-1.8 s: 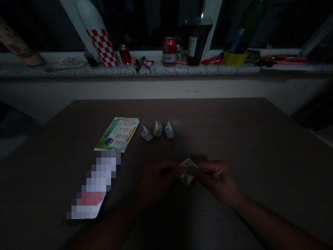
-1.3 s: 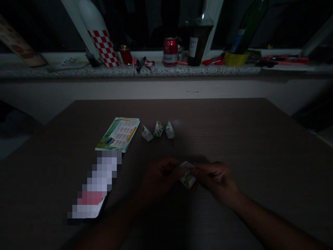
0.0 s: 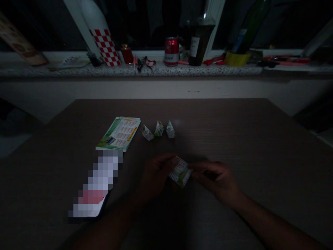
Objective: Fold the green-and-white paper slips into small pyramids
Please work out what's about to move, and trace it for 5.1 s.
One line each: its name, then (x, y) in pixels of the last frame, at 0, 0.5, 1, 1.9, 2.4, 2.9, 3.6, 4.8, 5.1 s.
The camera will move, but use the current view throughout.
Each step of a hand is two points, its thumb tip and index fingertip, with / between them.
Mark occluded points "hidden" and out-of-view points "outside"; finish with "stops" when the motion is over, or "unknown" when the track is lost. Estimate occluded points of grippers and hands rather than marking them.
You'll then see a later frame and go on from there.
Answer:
green-and-white folded paper slip: (181, 172) (185, 164) (186, 167) (188, 169) (190, 171) stops
left hand: (180, 159)/(181, 157) (178, 170)/(179, 161) (180, 176)/(179, 164) (180, 167)/(180, 170) (181, 168)/(175, 172) (180, 170)/(177, 171) (188, 173)/(181, 168) (184, 169)/(178, 164) (181, 167)/(170, 167)
right hand: (192, 175)/(187, 170) (196, 170)/(193, 165) (195, 176)/(193, 166) (195, 166)/(197, 170) (197, 167)/(203, 174) (194, 167)/(197, 166) (190, 173)/(192, 181) (196, 167)/(198, 179) (202, 162)/(193, 166)

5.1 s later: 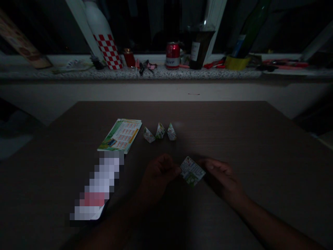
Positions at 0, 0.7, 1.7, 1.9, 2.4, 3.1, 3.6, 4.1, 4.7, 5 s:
green-and-white folded paper slip: (192, 172) (195, 176) (190, 165) (191, 166) (192, 169) (186, 175) (190, 182) (190, 181) (192, 177) (191, 175)
left hand: (183, 169)/(172, 169) (186, 183)/(187, 176) (183, 175)/(187, 172) (184, 173)/(184, 175) (187, 172)/(181, 176) (184, 167)/(184, 174) (187, 173)/(185, 181) (188, 174)/(185, 180) (189, 171)/(186, 178) (187, 169)/(186, 175)
right hand: (204, 165)/(194, 169) (197, 166)/(197, 166) (201, 174)/(198, 173) (199, 173)/(201, 177) (199, 170)/(204, 179) (196, 174)/(198, 186) (200, 175)/(205, 192) (199, 178)/(206, 198) (191, 183)/(202, 200) (187, 187)/(200, 200)

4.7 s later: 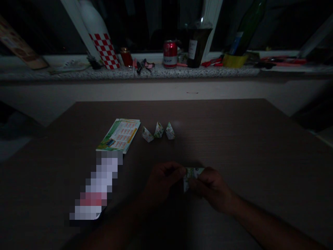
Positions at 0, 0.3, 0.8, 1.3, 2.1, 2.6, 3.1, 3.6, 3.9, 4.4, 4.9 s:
green-and-white folded paper slip: (190, 176) (189, 173) (186, 176) (190, 176) (193, 183) (195, 186) (192, 168) (189, 170) (191, 174) (189, 175) (191, 178)
left hand: (187, 170)/(185, 177) (186, 168)/(184, 173) (184, 168)/(181, 173) (185, 170)/(181, 177) (185, 171)/(184, 184) (188, 173)/(188, 187) (182, 171)/(185, 173) (186, 175)/(188, 173) (187, 174)/(188, 172) (184, 168)/(185, 174) (186, 172)/(183, 189)
right hand: (190, 181)/(200, 198) (185, 185)/(199, 198) (188, 181)/(191, 189) (190, 177)/(190, 179) (192, 179)/(186, 180) (190, 185)/(200, 178) (193, 176)/(192, 177) (193, 174)/(194, 173) (192, 178)/(192, 172) (188, 179)/(195, 191) (188, 185)/(192, 201)

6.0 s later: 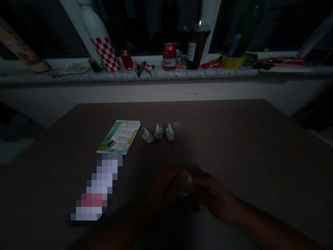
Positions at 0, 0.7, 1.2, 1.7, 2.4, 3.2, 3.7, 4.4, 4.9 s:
green-and-white folded paper slip: (187, 185) (187, 187) (188, 174) (190, 192) (191, 178) (200, 183) (191, 176) (194, 183) (191, 175)
left hand: (187, 172)/(182, 192) (187, 172)/(187, 196) (184, 169)/(182, 187) (189, 179)/(185, 189) (180, 170)/(181, 176) (199, 187)/(194, 194) (190, 173)/(189, 182) (194, 179)/(191, 190) (189, 172)/(187, 181)
right hand: (187, 185)/(194, 206) (189, 184)/(197, 205) (193, 175)/(193, 184) (192, 181)/(197, 192) (202, 165)/(199, 172) (200, 163)/(199, 166) (192, 179)/(199, 195) (198, 174)/(205, 195) (191, 181)/(201, 199)

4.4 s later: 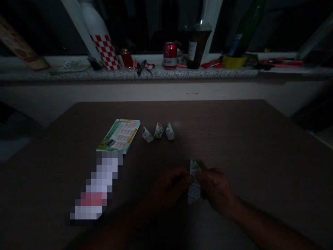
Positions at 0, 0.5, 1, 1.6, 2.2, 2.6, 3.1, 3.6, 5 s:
green-and-white folded paper slip: (194, 182) (191, 174) (191, 171) (196, 166) (196, 169) (189, 181) (190, 185) (194, 178) (178, 176)
left hand: (194, 179)/(191, 189) (189, 171)/(187, 181) (190, 172)/(188, 190) (195, 179)/(185, 193) (193, 183)/(187, 193) (192, 177)/(188, 183) (193, 181)/(189, 186) (192, 181)/(188, 182) (179, 161)/(181, 159)
right hand: (198, 173)/(205, 194) (191, 180)/(201, 198) (191, 179)/(200, 195) (194, 175)/(202, 190) (196, 174)/(203, 190) (192, 177)/(202, 191) (194, 176)/(204, 190) (201, 169)/(200, 171) (184, 180)/(186, 186)

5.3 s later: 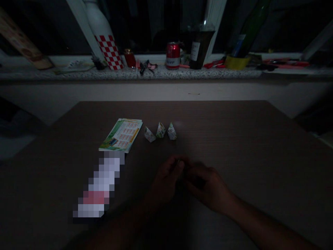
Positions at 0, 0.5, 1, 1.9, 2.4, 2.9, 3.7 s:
green-and-white folded paper slip: (182, 172) (190, 167) (188, 171) (189, 172) (188, 172) (186, 168) (188, 135)
left hand: (185, 162)/(190, 163) (188, 171)/(189, 157) (186, 172)/(186, 159) (188, 171)/(182, 164) (190, 172)/(182, 161) (188, 168)/(179, 160) (174, 155)/(173, 147)
right hand: (186, 182)/(187, 186) (192, 170)/(197, 178) (190, 171)/(191, 177) (192, 171)/(196, 179) (192, 171)/(197, 178) (189, 173)/(182, 166) (188, 137)/(184, 139)

